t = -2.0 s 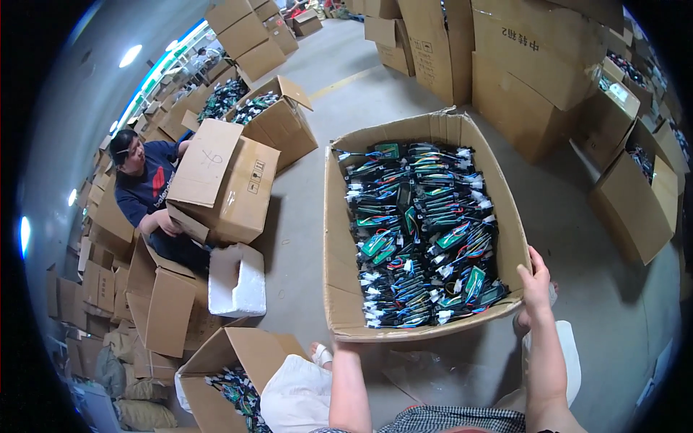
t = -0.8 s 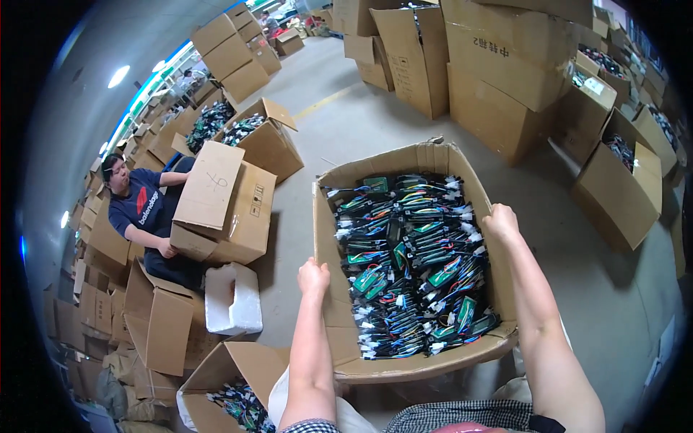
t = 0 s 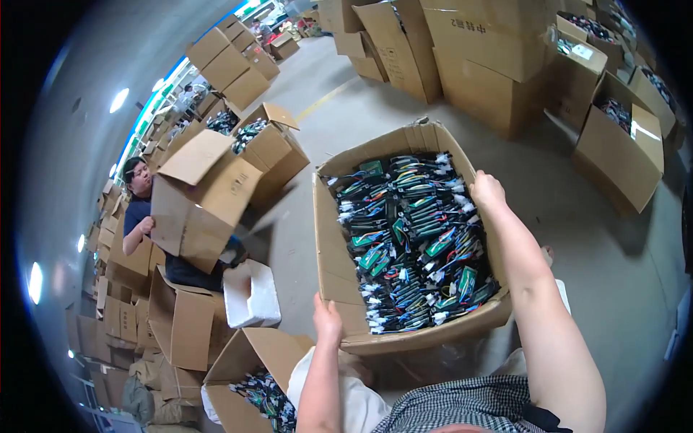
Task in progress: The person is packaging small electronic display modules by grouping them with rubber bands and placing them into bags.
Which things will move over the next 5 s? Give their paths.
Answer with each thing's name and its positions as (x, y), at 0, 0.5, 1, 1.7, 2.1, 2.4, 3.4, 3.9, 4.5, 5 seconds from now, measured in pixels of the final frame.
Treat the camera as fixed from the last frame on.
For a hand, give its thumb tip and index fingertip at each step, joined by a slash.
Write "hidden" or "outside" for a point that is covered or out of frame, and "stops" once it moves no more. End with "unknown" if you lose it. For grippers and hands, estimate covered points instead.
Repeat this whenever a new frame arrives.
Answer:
large cardboard box of display modules: (407, 238) (412, 239) (415, 243) (412, 237) (406, 283) (404, 309) (412, 310) (395, 313) (441, 313) (437, 298)
left hand: (332, 303)/(322, 292) (333, 304)/(325, 295) (338, 291)/(327, 289) (337, 241)/(330, 241) (323, 335)/(316, 331) (322, 377)/(312, 375) (271, 343)/(265, 329) (268, 369)/(261, 360) (302, 362)/(295, 351) (332, 290)/(326, 282)
right hand: (475, 186)/(479, 182) (483, 185)/(482, 182) (480, 190)/(481, 185) (477, 185)/(480, 182) (514, 282)/(519, 268) (523, 337)/(533, 321) (530, 360)/(539, 348) (521, 363)/(531, 348) (532, 380)/(542, 370) (536, 317)/(545, 304)

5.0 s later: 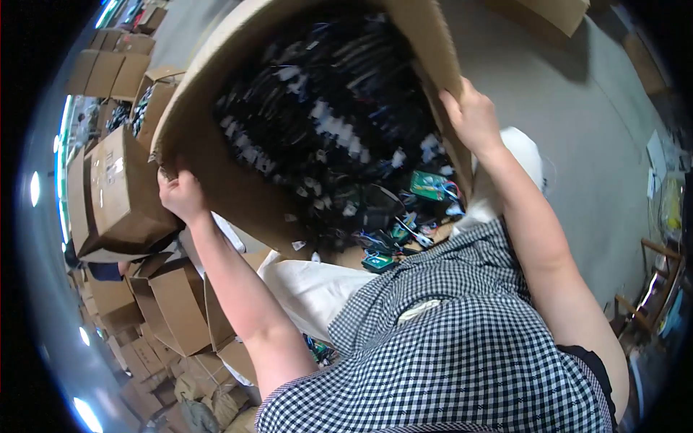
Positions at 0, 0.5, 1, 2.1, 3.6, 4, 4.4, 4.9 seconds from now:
large cardboard box of display modules: (319, 130) (350, 112) (328, 91) (283, 126) stops
clear bag of orange rubber bands: hidden (619, 157) (582, 173) (346, 261) (371, 231) stops
bunch of wired display modules: hidden hidden hidden hidden (215, 304) (259, 191) (277, 293) (286, 344)
left hand: (178, 161)/(173, 158) (199, 168)/(185, 159) (146, 156)/(134, 142) (254, 303)/(231, 292) (193, 309)/(210, 261) (229, 256)/(235, 241) (301, 296)/(247, 273) (264, 350)/(274, 279)
right hand: (446, 93)/(451, 77) (578, 132)/(584, 118) (588, 194)/(586, 193) (330, 262)/(322, 245) (247, 315)/(217, 290) (254, 202)/(271, 150) (255, 294)/(254, 257) (327, 358)/(306, 350)

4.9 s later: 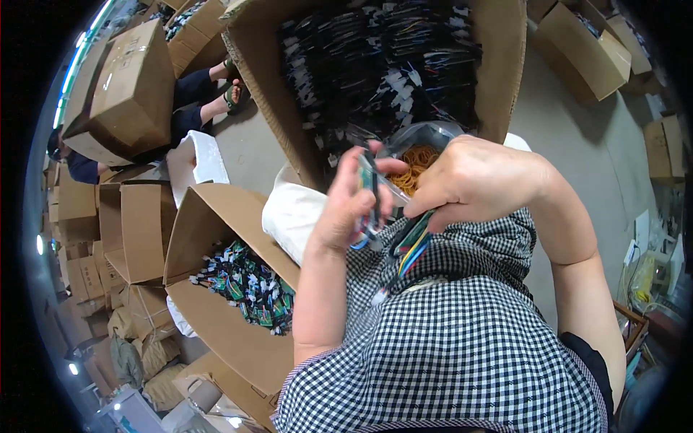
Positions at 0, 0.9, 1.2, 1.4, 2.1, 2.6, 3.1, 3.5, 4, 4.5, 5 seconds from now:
bunch of wired display modules: (384, 206) (371, 202) (352, 192) (347, 177) (334, 175) (351, 215) (351, 196) (393, 184) (362, 216) (424, 272) (392, 285)
orange rubber band: hidden hidden hidden hidden hidden hidden (422, 165) (422, 177) (437, 257) (432, 240) (403, 276)
left hand: (372, 197)/(376, 147) (363, 215)/(371, 205) (338, 204)/(351, 200) (333, 188)/(343, 186) (321, 190)/(326, 196) (336, 231)/(357, 215) (340, 214)/(356, 199) (377, 200)/(395, 190) (338, 228)/(401, 235) (446, 279)/(434, 254) (389, 292)/(384, 267)
right hand: (439, 222)/(417, 210) (528, 204)/(526, 195) unknown

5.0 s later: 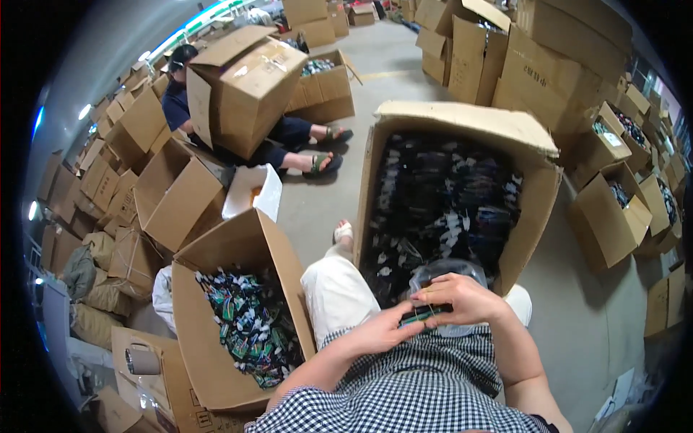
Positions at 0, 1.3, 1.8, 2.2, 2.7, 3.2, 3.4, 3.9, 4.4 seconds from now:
bunch of wired display modules: hidden (499, 187) (492, 163) (450, 203) (423, 297) (424, 316) (428, 309) (389, 298) (378, 287)
left hand: (418, 320)/(416, 307) (355, 264)/(354, 257) (405, 291)/(406, 277) (446, 265)/(469, 237) (374, 254)/(365, 242) (429, 337)/(437, 304) (423, 323)/(427, 307) (382, 299)/(390, 304) (377, 297)/(381, 290)
right hand: (430, 320)/(420, 288) (506, 198)/(502, 179) (506, 180)/(497, 156) (465, 217)/(450, 198) (441, 310)/(427, 289) (438, 315)/(430, 291) (437, 301)/(435, 275) (445, 281)/(446, 278) (460, 272)/(457, 270)

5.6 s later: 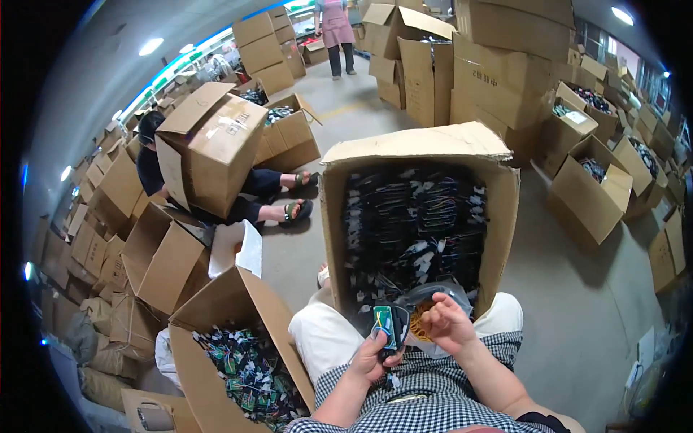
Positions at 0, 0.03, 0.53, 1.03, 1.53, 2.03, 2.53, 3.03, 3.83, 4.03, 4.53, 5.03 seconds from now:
bunch of wired display modules: (389, 327) (387, 327) (378, 323) (356, 336) (255, 337) hidden hidden hidden hidden hidden hidden hidden
bunch of wired display modules: hidden hidden hidden hidden hidden (463, 218) (434, 259) (423, 289) (388, 327) (390, 334) (401, 330) (374, 339)
orange rubber band: (424, 312) (423, 311) (446, 313) (419, 321) hidden hidden hidden hidden hidden hidden hidden hidden
left hand: (377, 330)/(398, 330) (374, 329)/(397, 330) (377, 337)/(381, 326) (358, 347)/(361, 333) (269, 346)/(252, 342) (295, 344)/(282, 331) (404, 313)/(411, 283) (424, 321)/(421, 281) (369, 322)/(391, 320) (393, 348)/(406, 340) (399, 344)/(393, 320) (372, 350)/(370, 339)
right hand: (429, 311)/(420, 306) (434, 311)/(425, 306) (468, 329)/(442, 286) (410, 336)/(400, 298) (461, 252)/(463, 237) (474, 222)/(461, 216) (436, 260)/(423, 237) (424, 276)/(413, 270) (408, 339)/(396, 331) (398, 333)/(391, 321) (403, 312)/(401, 288) unknown

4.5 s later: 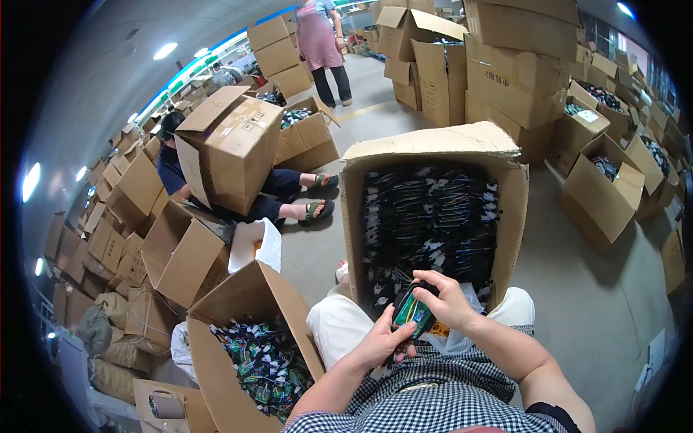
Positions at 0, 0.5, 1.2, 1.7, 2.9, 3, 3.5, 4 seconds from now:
bunch of wired display modules: (415, 311) (389, 320) (378, 338) (377, 321) (381, 313) (378, 318) (391, 321) (384, 336)
orange rubber band: hidden hidden hidden hidden hidden hidden (428, 311) (423, 339)
left hand: (412, 323)/(407, 303) (387, 330)/(386, 321) (375, 347)/(375, 337) (377, 333)/(374, 325) (380, 322)/(380, 315) (375, 326)/(374, 319) (389, 331)/(392, 320) (372, 344)/(397, 336)

